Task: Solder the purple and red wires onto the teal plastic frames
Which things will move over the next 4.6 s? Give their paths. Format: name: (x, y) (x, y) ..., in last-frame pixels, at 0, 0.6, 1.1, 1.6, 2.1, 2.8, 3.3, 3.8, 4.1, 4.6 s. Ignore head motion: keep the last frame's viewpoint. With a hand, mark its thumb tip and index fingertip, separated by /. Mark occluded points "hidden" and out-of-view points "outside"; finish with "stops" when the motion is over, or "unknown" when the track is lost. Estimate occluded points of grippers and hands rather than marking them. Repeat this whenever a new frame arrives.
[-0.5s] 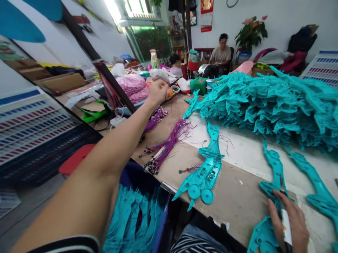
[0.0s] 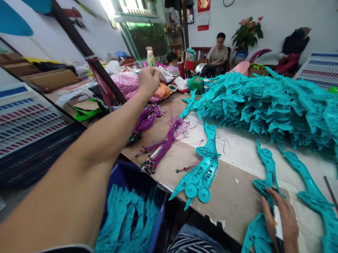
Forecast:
white soldering iron: (277, 218) (269, 217) (335, 204) outside outside outside outside outside outside outside
purple and red wire: hidden (179, 63) (292, 141) (277, 188) (262, 175) (263, 177) (262, 179) (262, 179) (262, 178) (270, 176)
left hand: (157, 72)/(158, 73) (176, 59)/(177, 64) (299, 138)/(280, 140) (278, 200)/(260, 195) (266, 204)/(261, 202) (261, 212)/(260, 214) (262, 212)/(261, 214) (262, 212)/(261, 214) (261, 212)/(260, 214) (266, 215)/(260, 212)
right hand: (263, 198)/(269, 187) (257, 197)/(261, 186) (284, 176)/(308, 160) (309, 185)/(308, 173) (317, 222)/(307, 206) outside outside outside outside outside

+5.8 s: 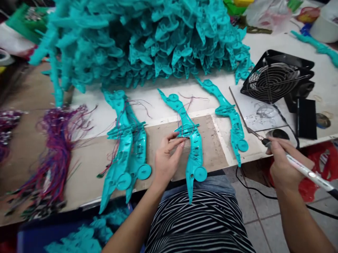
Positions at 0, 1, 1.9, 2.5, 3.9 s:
white soldering iron: (298, 166) (245, 196) (244, 199) (250, 194) (229, 146)
teal plastic frame: (188, 129) (187, 131) (187, 131) (187, 131) (115, 139)
teal plastic frame: (227, 110) (227, 110) (227, 110) (227, 110) (214, 119)
left hand: (183, 142)/(186, 139) (192, 155)/(191, 158) (192, 155)/(191, 158) (191, 156)/(191, 159) (135, 175)/(128, 149)
right hand: (272, 142)/(268, 138) (219, 175)/(214, 171) (219, 176)/(214, 172) (225, 170)/(220, 164) (215, 138)/(219, 125)

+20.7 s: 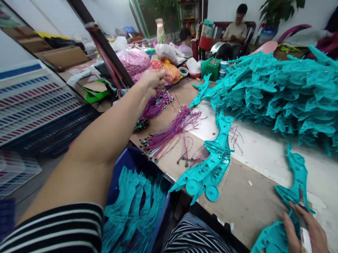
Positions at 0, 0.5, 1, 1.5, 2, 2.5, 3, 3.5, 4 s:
white soldering iron: (305, 234) (304, 238) (302, 239) (301, 241) hidden outside outside outside outside
purple and red wire: hidden hidden hidden (183, 23) outside outside (307, 215) (308, 211) (303, 207)
left hand: (162, 74)/(170, 82) (155, 50)/(159, 54) (156, 19)/(161, 35) (190, 7)/(186, 25) outside outside/(313, 249) (301, 225)/(280, 219) (289, 227)/(281, 227) (285, 231)/(279, 231)
right hand: (285, 215)/(294, 202) (283, 214)/(293, 202) (284, 215)/(291, 201) (282, 215)/(288, 202) outside outside (306, 226)/(310, 218) (302, 243)/(301, 230) outside

